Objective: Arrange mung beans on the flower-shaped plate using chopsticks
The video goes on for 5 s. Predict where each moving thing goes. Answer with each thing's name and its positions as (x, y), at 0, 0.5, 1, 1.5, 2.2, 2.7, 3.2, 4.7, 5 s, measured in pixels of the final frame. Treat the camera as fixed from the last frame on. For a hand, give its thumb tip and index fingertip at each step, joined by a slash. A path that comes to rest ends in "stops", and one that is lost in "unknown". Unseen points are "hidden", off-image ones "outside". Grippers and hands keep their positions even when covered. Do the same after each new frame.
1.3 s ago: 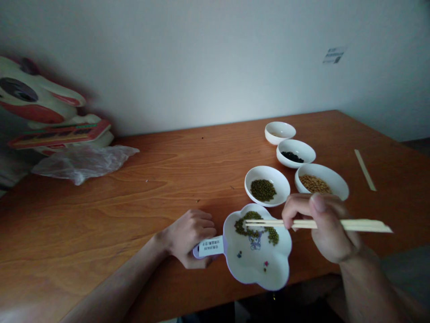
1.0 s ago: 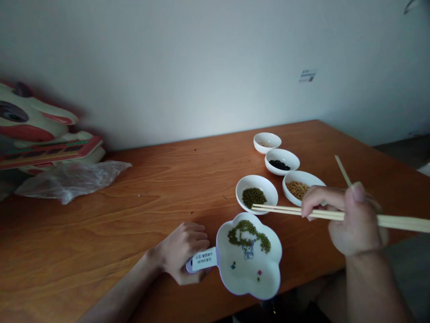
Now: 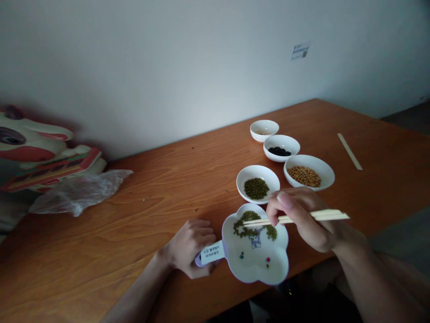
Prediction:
pair of wooden chopsticks: (296, 219) (294, 216) (292, 217) (297, 218) (296, 217) (315, 213) (290, 223) (285, 225) (288, 227)
right hand: (279, 200)/(278, 228) (279, 200)/(279, 226) (275, 200)/(277, 227) (283, 201)/(280, 229) (283, 199)/(278, 227) (306, 192)/(293, 225) (276, 207)/(275, 234) (270, 210)/(268, 235) (270, 212)/(273, 236)

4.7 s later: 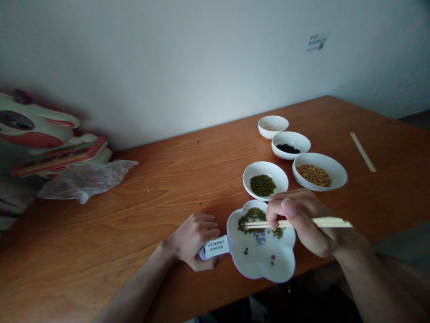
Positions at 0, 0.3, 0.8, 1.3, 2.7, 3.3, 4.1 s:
pair of wooden chopsticks: (298, 223) (301, 226) (296, 227) (297, 225) (344, 193) (398, 232) (354, 277)
right hand: (283, 207)/(278, 233) (284, 209)/(282, 234) (276, 212)/(276, 235) (280, 209)/(278, 234) outside/(334, 198) outside/(371, 222) outside/(333, 265)

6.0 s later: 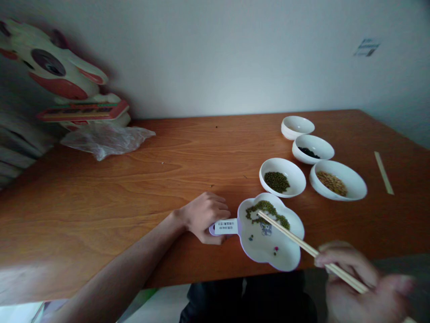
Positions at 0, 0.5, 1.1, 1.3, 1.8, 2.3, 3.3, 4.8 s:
pair of wooden chopsticks: (326, 262) (338, 217) (315, 216) (314, 216) (313, 214) (308, 211) (372, 175) (331, 230)
right hand: (413, 296)/(320, 268) (342, 191)/(315, 216) (295, 200)/(289, 219) (294, 198)/(288, 218) (291, 197)/(288, 218) (286, 194)/(289, 216) (407, 129)/(344, 179) (315, 208)/(304, 233)

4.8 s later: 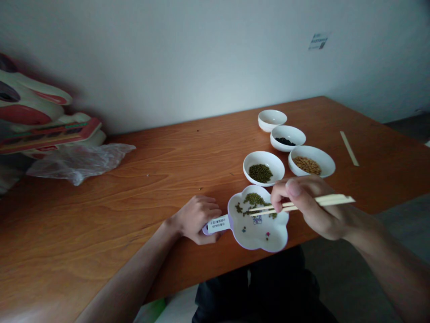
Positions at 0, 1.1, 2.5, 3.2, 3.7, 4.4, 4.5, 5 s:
pair of wooden chopsticks: (300, 205) (281, 201) (278, 200) (292, 198) (283, 200) (324, 157) (324, 161) (284, 200)
right hand: (284, 189)/(283, 214) (261, 187)/(269, 210) (259, 186)/(266, 210) (274, 182)/(277, 207) (266, 184)/(269, 208) (316, 132)/(297, 165) (315, 137)/(293, 172) (267, 185)/(269, 208)

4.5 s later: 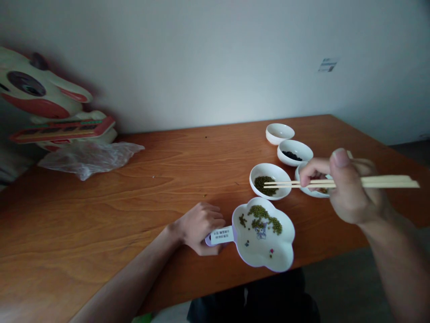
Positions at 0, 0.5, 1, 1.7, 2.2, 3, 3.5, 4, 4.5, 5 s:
pair of wooden chopsticks: (339, 183) (295, 218) (293, 218) (294, 217) (291, 215) (287, 215) (318, 203) (343, 174) (316, 198) (286, 208)
right hand: (332, 158)/(304, 189) (279, 201)/(278, 224) (275, 200)/(278, 224) (277, 199)/(278, 223) (274, 198)/(277, 222) (268, 197)/(272, 222) (305, 180)/(291, 212) (347, 147)/(312, 179) (293, 176)/(290, 205) (264, 194)/(267, 217)

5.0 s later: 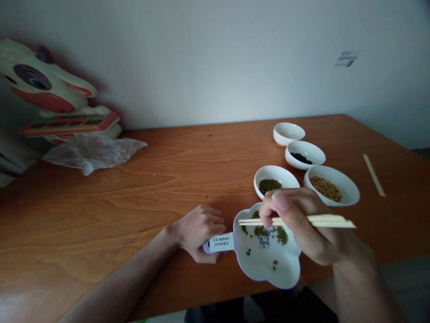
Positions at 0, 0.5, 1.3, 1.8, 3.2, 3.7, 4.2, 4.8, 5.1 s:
pair of wooden chopsticks: (296, 222) (312, 224) (341, 220) (338, 218) (342, 212) (324, 219) (322, 227) (316, 224) (315, 224)
white and purple flower-shaped plate with handle: (266, 245) (266, 245) (271, 244) (270, 241) (275, 247) (279, 247) (272, 244) (263, 243) (263, 243)
left hand: (221, 252)/(216, 241) (224, 253)/(215, 241) (224, 241)/(211, 247) (223, 220)/(207, 237) (222, 237)/(204, 252) (218, 216)/(203, 225) (220, 241)/(207, 241) stops
right hand: (271, 203)/(273, 229) (286, 203)/(285, 231) (323, 191)/(313, 233) (314, 193)/(309, 231) (316, 191)/(307, 217) (298, 197)/(299, 225) (295, 206)/(298, 231) (291, 203)/(293, 230) (287, 206)/(291, 229)

